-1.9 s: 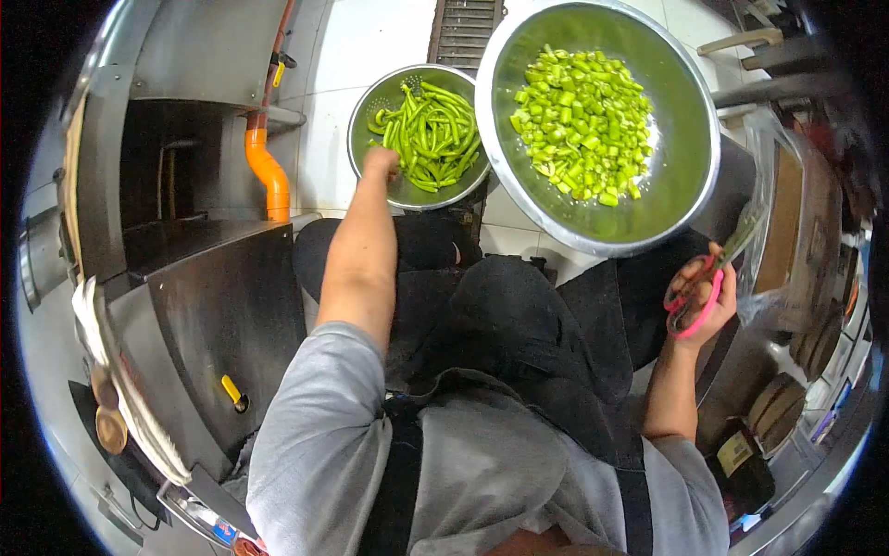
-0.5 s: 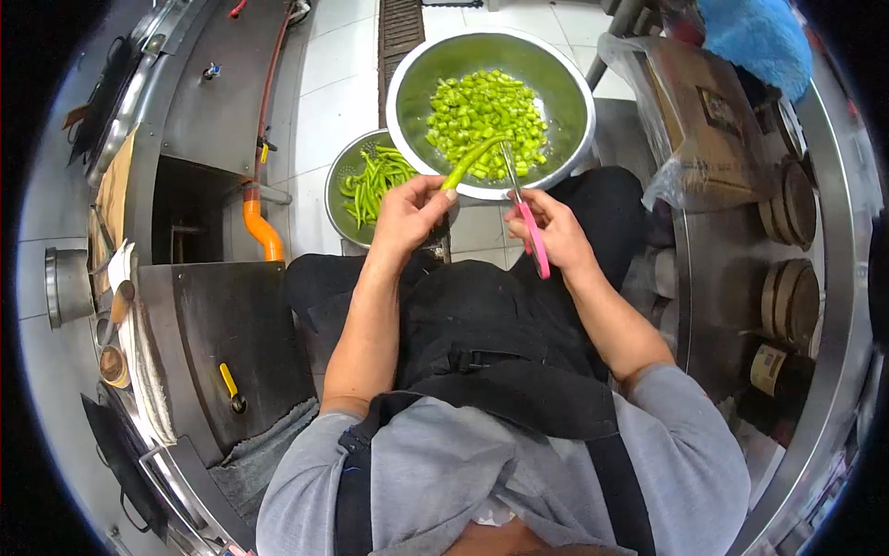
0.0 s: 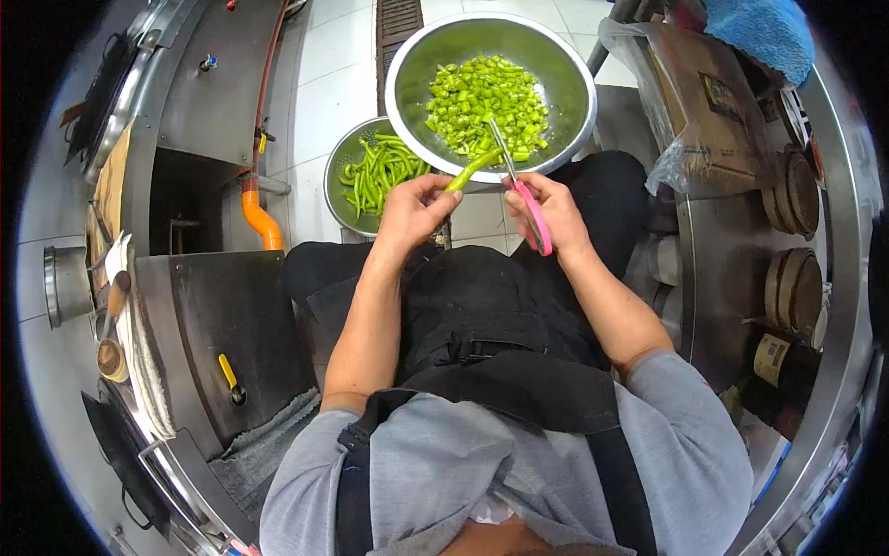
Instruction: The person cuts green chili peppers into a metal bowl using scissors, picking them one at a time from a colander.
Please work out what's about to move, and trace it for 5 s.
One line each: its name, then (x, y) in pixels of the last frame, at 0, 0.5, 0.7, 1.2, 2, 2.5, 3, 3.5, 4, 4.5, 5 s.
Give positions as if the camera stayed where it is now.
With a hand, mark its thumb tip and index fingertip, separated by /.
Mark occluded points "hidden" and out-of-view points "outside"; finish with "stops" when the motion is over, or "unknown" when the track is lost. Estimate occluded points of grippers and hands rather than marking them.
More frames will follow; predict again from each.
pink-handled scissors: (520, 189) (515, 192) (515, 195) (508, 199) (514, 204) (509, 203) (509, 205) (513, 197) (583, 150) (625, 185) (611, 175)
green chili pepper: (472, 167) (473, 169) (458, 158) (468, 169) (467, 157) (480, 167) (472, 154) (476, 142) hidden hidden hidden
left hand: (459, 196)/(453, 188) (461, 192)/(457, 183) (454, 181)/(447, 174) (463, 186)/(455, 178) (467, 172)/(457, 164) (474, 178)/(469, 166) (470, 165)/(462, 156) (473, 152)/(462, 136) (463, 170)/(457, 151) (456, 182)/(453, 166) (469, 187)/(465, 173)
right hand: (505, 197)/(504, 183) (499, 202)/(500, 188) (501, 209)/(502, 197) (495, 211)/(496, 200) (501, 213)/(501, 203) (494, 214)/(493, 198) (496, 219)/(494, 202) (499, 203)/(500, 195) (590, 137)/(564, 135) (605, 184)/(613, 166) (584, 183)/(594, 164)

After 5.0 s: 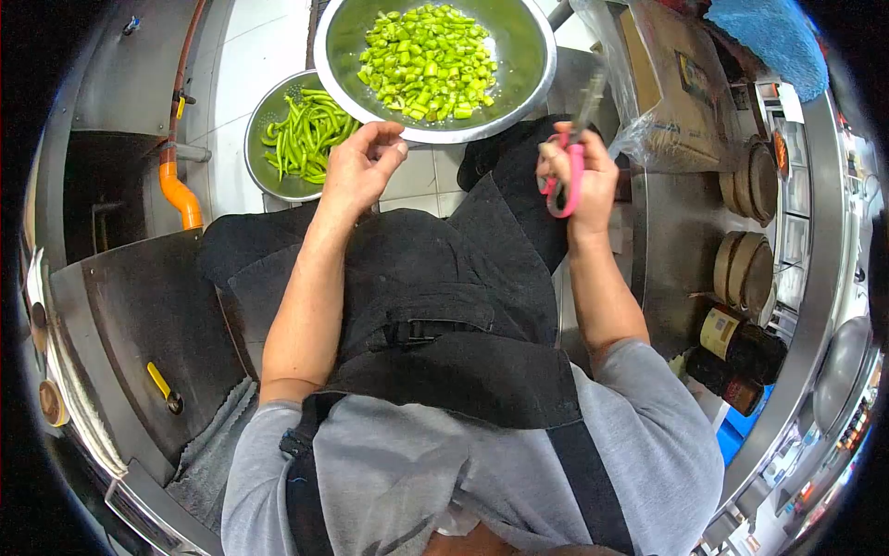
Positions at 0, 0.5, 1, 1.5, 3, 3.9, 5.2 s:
pink-handled scissors: (574, 143) (401, 162) (369, 140) (383, 143) (402, 150) (359, 143) (403, 151)
left hand: (405, 149)/(401, 132) (390, 142)/(405, 137) (351, 129)/(370, 121) (361, 130)/(383, 122) (392, 141)/(404, 143) (344, 132)/(359, 134) (401, 146)/(401, 143)
right hand: (542, 150)/(555, 129) (428, 187)/(434, 142) (503, 206)/(508, 179) (475, 169)/(452, 164) (436, 191)/(448, 138) (542, 115)/(549, 96) (404, 196)/(415, 126)

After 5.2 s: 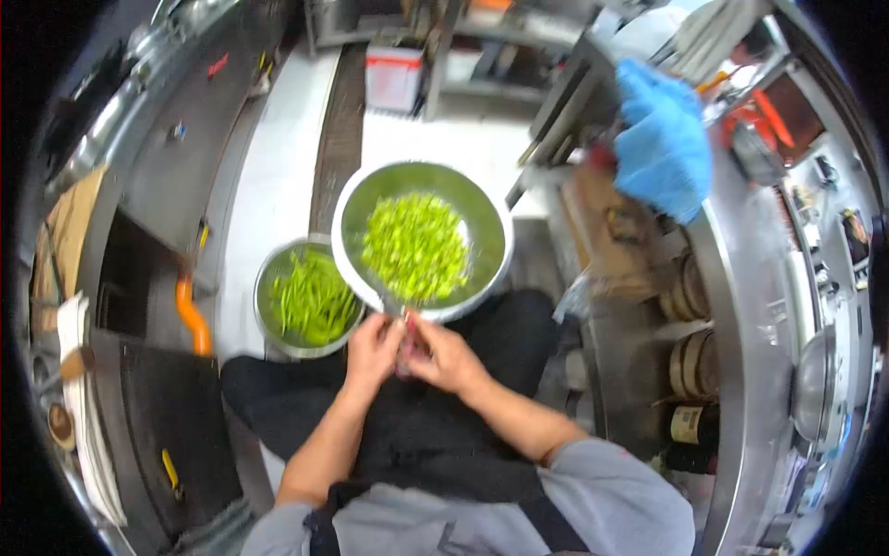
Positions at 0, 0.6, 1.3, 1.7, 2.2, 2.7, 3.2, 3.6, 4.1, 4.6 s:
pink-handled scissors: (404, 328) (436, 316) (511, 196) (511, 198) (484, 285) (441, 317) (440, 323) (441, 322) (440, 318) (443, 332)
green chili pepper: hidden hidden hidden hidden (296, 275) (385, 296) (379, 299) (384, 286) (393, 299) (384, 299)
left hand: (403, 324)/(402, 321) (383, 313)/(383, 297) (316, 311)/(310, 309) (320, 305)/(317, 310) (276, 306)/(281, 310) (341, 313)/(338, 307) (342, 307)/(338, 303) (343, 300)/(340, 296) (361, 312)/(356, 305) (352, 308)/(346, 304)
right hand: (406, 361)/(413, 310) (422, 330)/(428, 292) (507, 193)/(510, 182) (510, 198)/(507, 190) (478, 264)/(464, 252) (428, 331)/(430, 305) (428, 326)/(427, 324) (430, 333)/(429, 320) (428, 329)/(429, 316) (432, 337)/(433, 340)

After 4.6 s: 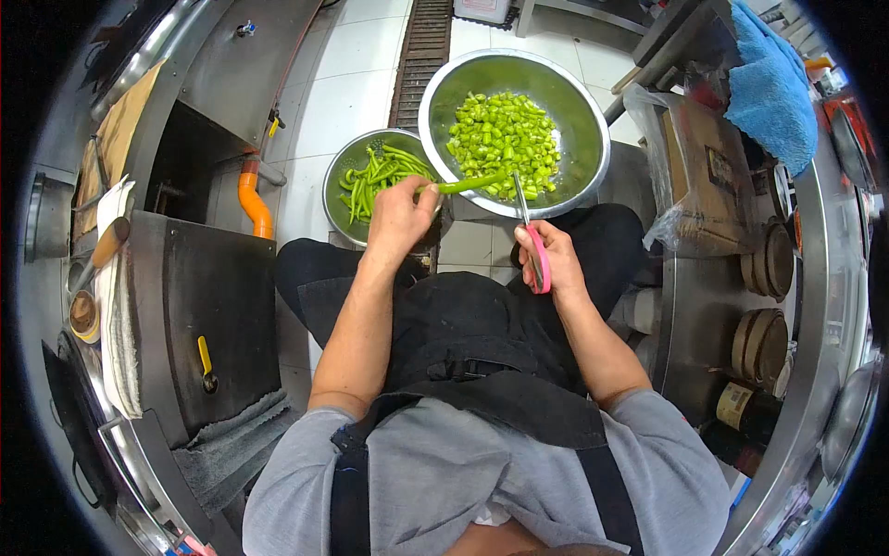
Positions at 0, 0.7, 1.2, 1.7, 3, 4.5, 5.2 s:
pink-handled scissors: (529, 231) (524, 229) (522, 234) (520, 237) (521, 240) (525, 216) (598, 175)
green chili pepper: (471, 183) (484, 196) (491, 198) (479, 181) (474, 190) (491, 170) hidden
left hand: (435, 188)/(427, 185) (457, 194)/(451, 192) (465, 195)/(460, 194) (456, 186)/(456, 184) (468, 195)/(461, 190) (487, 178)/(485, 173) (368, 195)/(366, 191)
right hand: (517, 233)/(516, 238) (513, 234)/(513, 233) (508, 237)/(507, 225) (506, 246)/(506, 235) (509, 251)/(509, 242) (510, 225)/(513, 221) (588, 170)/(593, 157)

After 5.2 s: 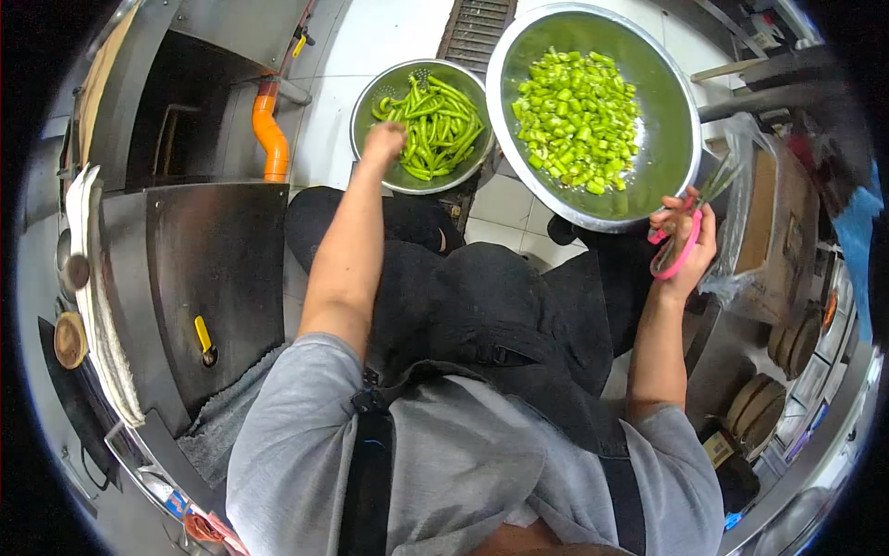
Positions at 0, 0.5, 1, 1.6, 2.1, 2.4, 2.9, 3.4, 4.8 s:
pink-handled scissors: (690, 218) (700, 216) (691, 211) (633, 246) (622, 248) (611, 249) (605, 250) (605, 245) (597, 247)
green chili pepper: hidden hidden hidden (545, 133) (583, 203) (569, 171) (558, 172) (572, 187) (576, 183)
left hand: (404, 138)/(402, 132) (455, 160)/(445, 152) (435, 119)/(432, 118) (473, 127)/(474, 112) (541, 176)/(544, 153) (522, 156)/(522, 136) (517, 157)/(516, 143) (541, 176)/(540, 160) (557, 184)/(553, 170)
right hand: (683, 211)/(690, 191) (716, 215)/(694, 189) (695, 206)/(689, 188) (616, 259)/(629, 222) (605, 259)/(611, 233) (593, 261)/(595, 236) (589, 259)/(588, 242) (588, 255)/(587, 237) (582, 258)/(580, 241)

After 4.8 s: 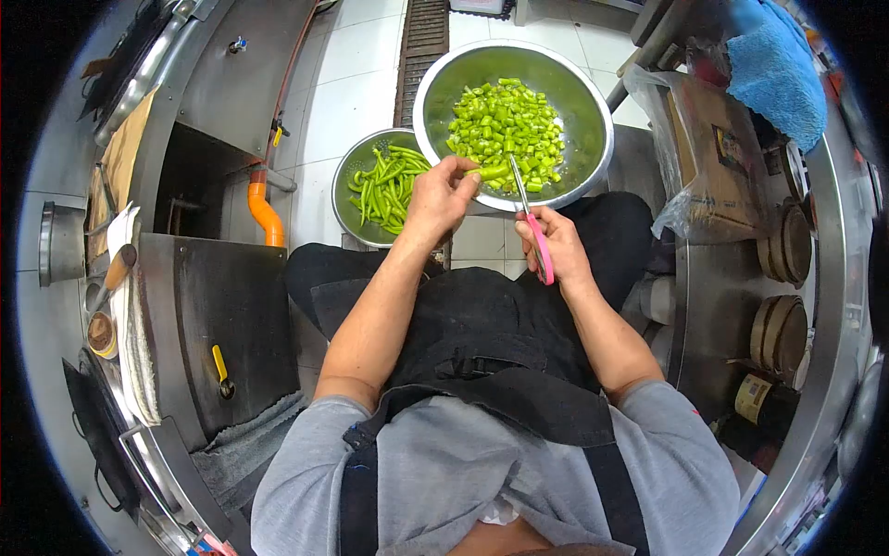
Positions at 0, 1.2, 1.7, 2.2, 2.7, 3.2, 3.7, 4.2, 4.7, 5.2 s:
pink-handled scissors: (529, 218) (519, 218) (525, 223) (516, 221) (530, 204) (604, 178) (602, 160) (603, 161) (597, 167) (535, 228)
left hand: (476, 178)/(472, 170) (490, 187)/(489, 176) (484, 179)/(477, 172) (496, 186)/(490, 179) (483, 149)/(474, 139) (371, 149)/(367, 142) (405, 204)/(399, 199) (403, 193)/(405, 189) (366, 157)/(366, 152) (495, 175)/(490, 168)
right hand: (516, 229)/(517, 220) (505, 231)/(506, 216) (511, 235)/(511, 223) (503, 234)/(503, 218) (517, 215)/(523, 203) (586, 182)/(597, 159) (586, 162)/(602, 148) (590, 159)/(602, 147) (582, 176)/(592, 153) (522, 244)/(526, 212)

